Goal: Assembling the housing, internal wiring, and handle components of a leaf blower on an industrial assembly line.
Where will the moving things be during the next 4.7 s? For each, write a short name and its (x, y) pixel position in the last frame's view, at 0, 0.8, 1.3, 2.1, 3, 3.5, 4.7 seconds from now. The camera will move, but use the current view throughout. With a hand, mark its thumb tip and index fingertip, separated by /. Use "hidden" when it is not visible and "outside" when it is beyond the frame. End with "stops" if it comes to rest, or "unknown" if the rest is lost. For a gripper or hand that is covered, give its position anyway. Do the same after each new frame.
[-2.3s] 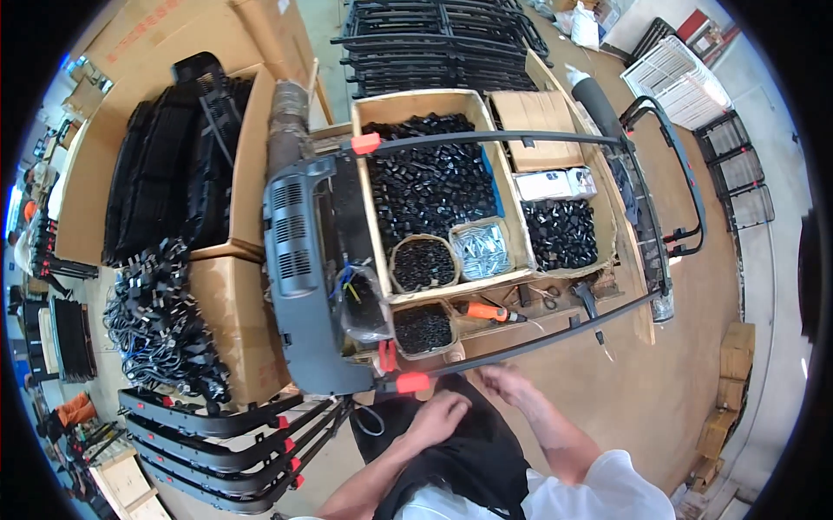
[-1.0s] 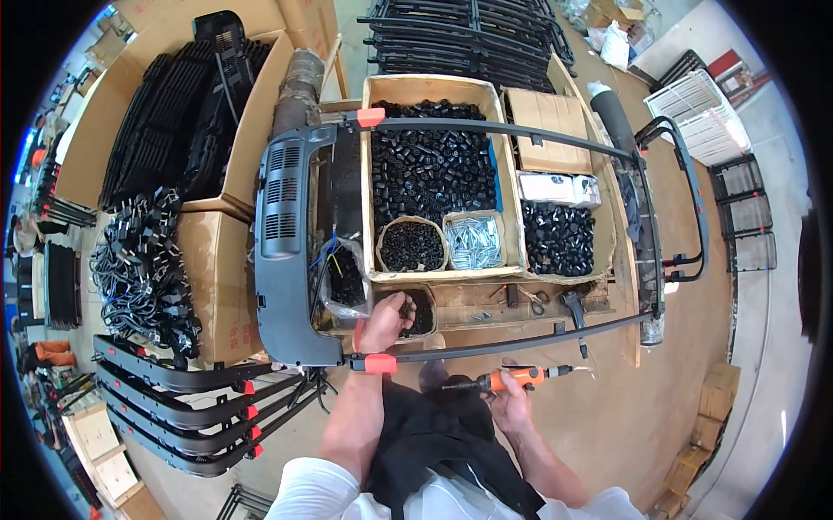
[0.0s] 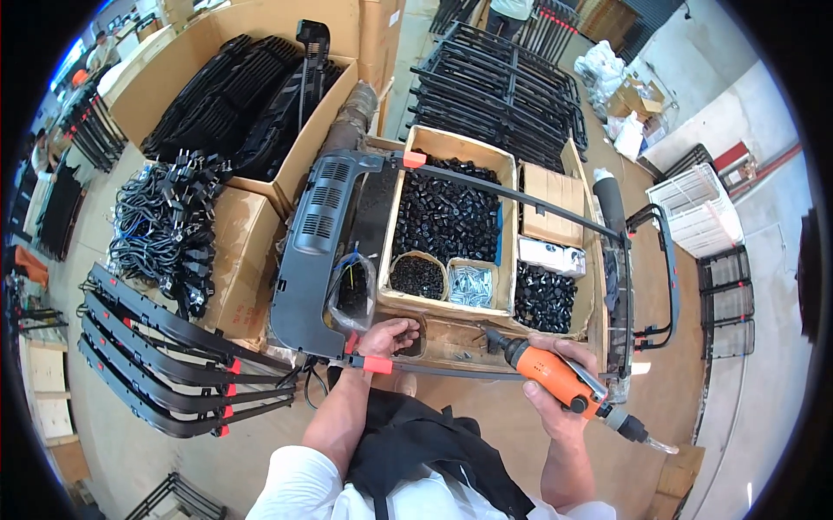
orange pneumatic screwdriver: (560, 378) (487, 348) (345, 266) (277, 192) (279, 184) (276, 202) (325, 232)
handful of small black screws: (402, 338) (365, 413) (331, 287) (322, 251) hidden hidden hidden
left hand: (405, 321)/(413, 321) (367, 390)/(376, 400) (313, 271)/(329, 272) (311, 243)/(324, 240) (304, 260)/(296, 248) (305, 262)/(299, 251) (336, 304)/(351, 304)
right hand: (523, 388)/(559, 346) (461, 357)/(470, 314) (353, 294)/(357, 247) (316, 236)/(320, 197) (302, 219)/(306, 186) (295, 233)/(294, 204) (335, 256)/(341, 217)

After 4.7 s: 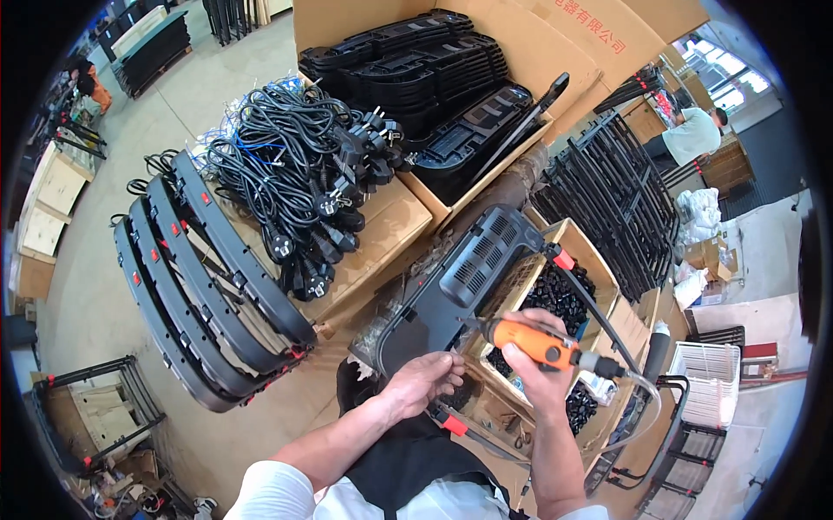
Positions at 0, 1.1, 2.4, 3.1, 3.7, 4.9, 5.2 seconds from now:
orange pneumatic screwdriver: (535, 344) (525, 465) (489, 459) (465, 441) (458, 428) (451, 428) (433, 416)
left hand: (448, 358)/(459, 363) (452, 410)/(458, 415) (434, 373)/(427, 369) (431, 372)/(426, 367) (412, 397)/(417, 396) (396, 390)/(411, 401) (400, 398)/(416, 407)
right hand: (507, 348)/(527, 315) (499, 468)/(523, 445) (462, 456)/(487, 435) (439, 440)/(456, 418) (436, 429)/(449, 407) (425, 429)/(441, 402) (408, 417)/(417, 396)

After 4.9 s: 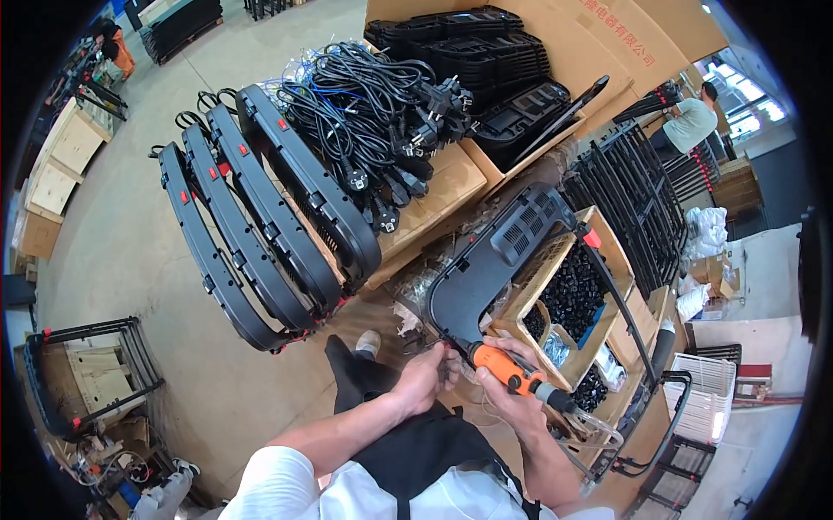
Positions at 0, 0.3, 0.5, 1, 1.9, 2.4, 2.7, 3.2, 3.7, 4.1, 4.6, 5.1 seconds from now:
orange pneumatic screwdriver: (506, 370) (489, 359) (488, 355) (496, 351) (517, 315) (491, 297) (489, 295) (553, 296) (626, 281) (633, 257) (617, 220) (612, 217)
handful of small black screws: hidden hidden hidden hidden (455, 306) hidden hidden hidden (553, 274) (572, 262) (569, 270) (563, 265)
left hand: (440, 343)/(454, 355) (444, 351)/(459, 362) (446, 352)/(458, 365) (442, 339)/(452, 345) (448, 291)/(462, 297) (459, 313)/(466, 327) (450, 311)/(455, 322) (465, 277)/(470, 290) (551, 253)/(559, 261) (568, 244)/(577, 252) (571, 256)/(576, 264) (565, 249)/(572, 257)
right hand: (480, 373)/(498, 344) (464, 361)/(475, 338) (463, 359)/(473, 335) (470, 355)/(483, 328) (486, 321)/(507, 287) (466, 301)/(475, 278) (464, 297)/(474, 274) (524, 302)/(546, 269) (604, 280)/(619, 259) (618, 255)/(627, 237) (602, 218)/(607, 205) (599, 219)/(601, 208)

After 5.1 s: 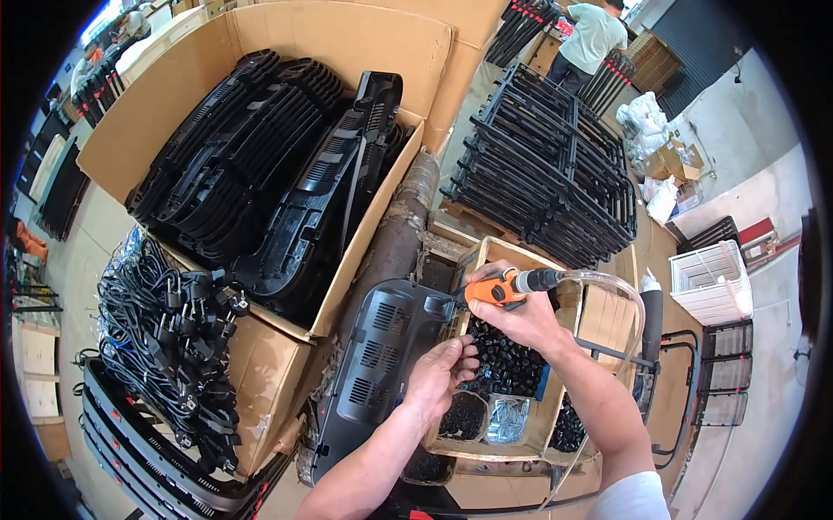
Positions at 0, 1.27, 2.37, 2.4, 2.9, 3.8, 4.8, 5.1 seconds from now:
orange pneumatic screwdriver: (498, 289) hidden (458, 261) (457, 261) (472, 295) (401, 286) (584, 434) (593, 423)
handful of small black screws: (461, 363) (443, 331) (426, 340) (424, 340) (410, 334) hidden hidden hidden
left hand: (456, 342)/(471, 342) (434, 306)/(445, 305) (412, 320)/(429, 323) (412, 320)/(429, 323) (391, 314)/(407, 312) (409, 379)/(426, 378) (436, 458)/(440, 459) (433, 451)/(427, 454)

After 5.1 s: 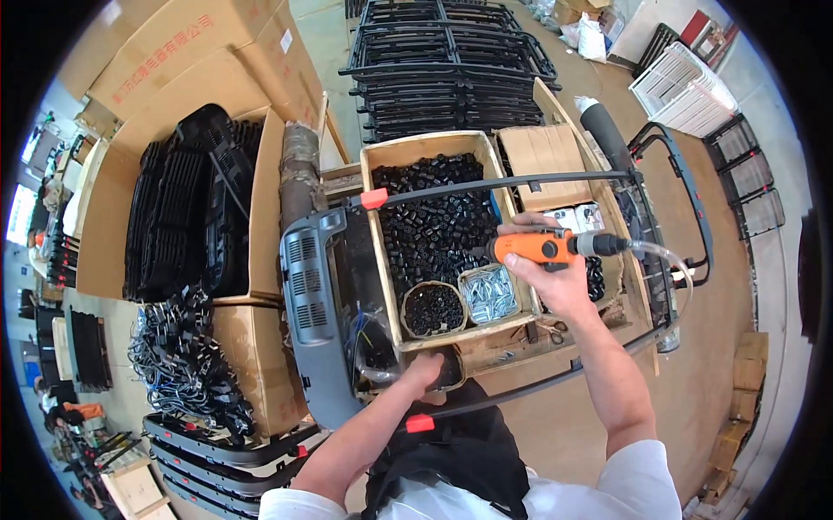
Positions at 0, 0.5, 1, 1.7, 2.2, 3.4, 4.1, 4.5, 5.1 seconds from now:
orange pneumatic screwdriver: (536, 247) (496, 237) stops
small black plastic roller: hidden hidden hidden (427, 320) (414, 340) (339, 379) (318, 374) hidden hidden
small black plastic roller: hidden hidden hidden hidden hidden hidden (330, 400) (351, 366) (316, 300)
left hand: (446, 358)/(446, 365) (434, 278)/(419, 268) (427, 276)/(414, 268) (436, 316)/(431, 311) (413, 348)/(415, 339) (335, 388)/(349, 381) (332, 395)/(335, 384) (341, 370)/(347, 357) (316, 318)/(339, 312)
right hand: (514, 262)/(523, 223) (479, 243)/(486, 225) (486, 309)/(482, 305) (494, 303)/(493, 298) (439, 325)/(434, 327) (342, 388)/(330, 375) (332, 361)/(323, 356) (343, 358)/(343, 355) (322, 308)/(314, 293)

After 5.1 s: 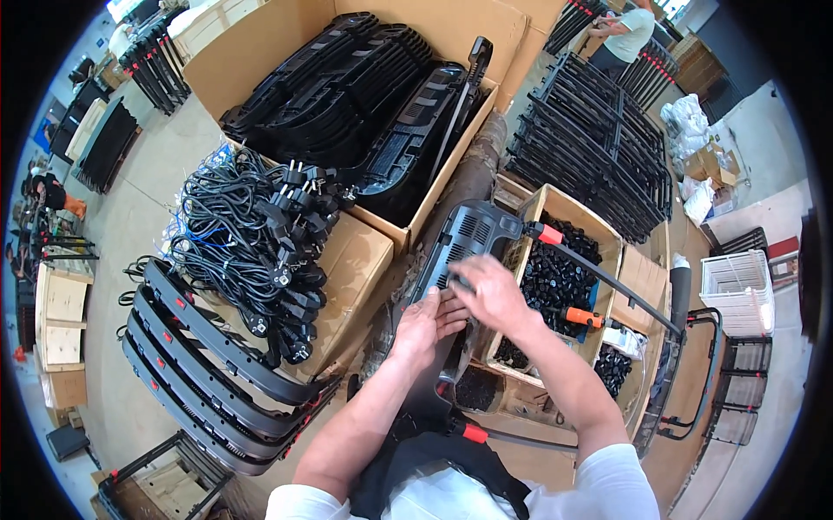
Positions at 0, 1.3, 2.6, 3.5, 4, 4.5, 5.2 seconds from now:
orange pneumatic screwdriver: (583, 317) (583, 317) (574, 313) (577, 305) (553, 281) (553, 267) (520, 225)
few black washer-head screws: hidden hidden (511, 347) (482, 298) (464, 278) (467, 271) hidden
left hand: (435, 290)/(455, 297) (497, 349)/(501, 343) (518, 332)/(524, 332) (477, 288)/(486, 286) (454, 263)/(467, 269) (458, 258)/(472, 263) (480, 295)/(495, 295)
right hand: (455, 287)/(456, 269) (570, 358)/(575, 343) (564, 312)/(577, 299) (556, 305)/(570, 274) (527, 284)/(540, 252) (526, 267)/(536, 237) (491, 229)/(502, 202)

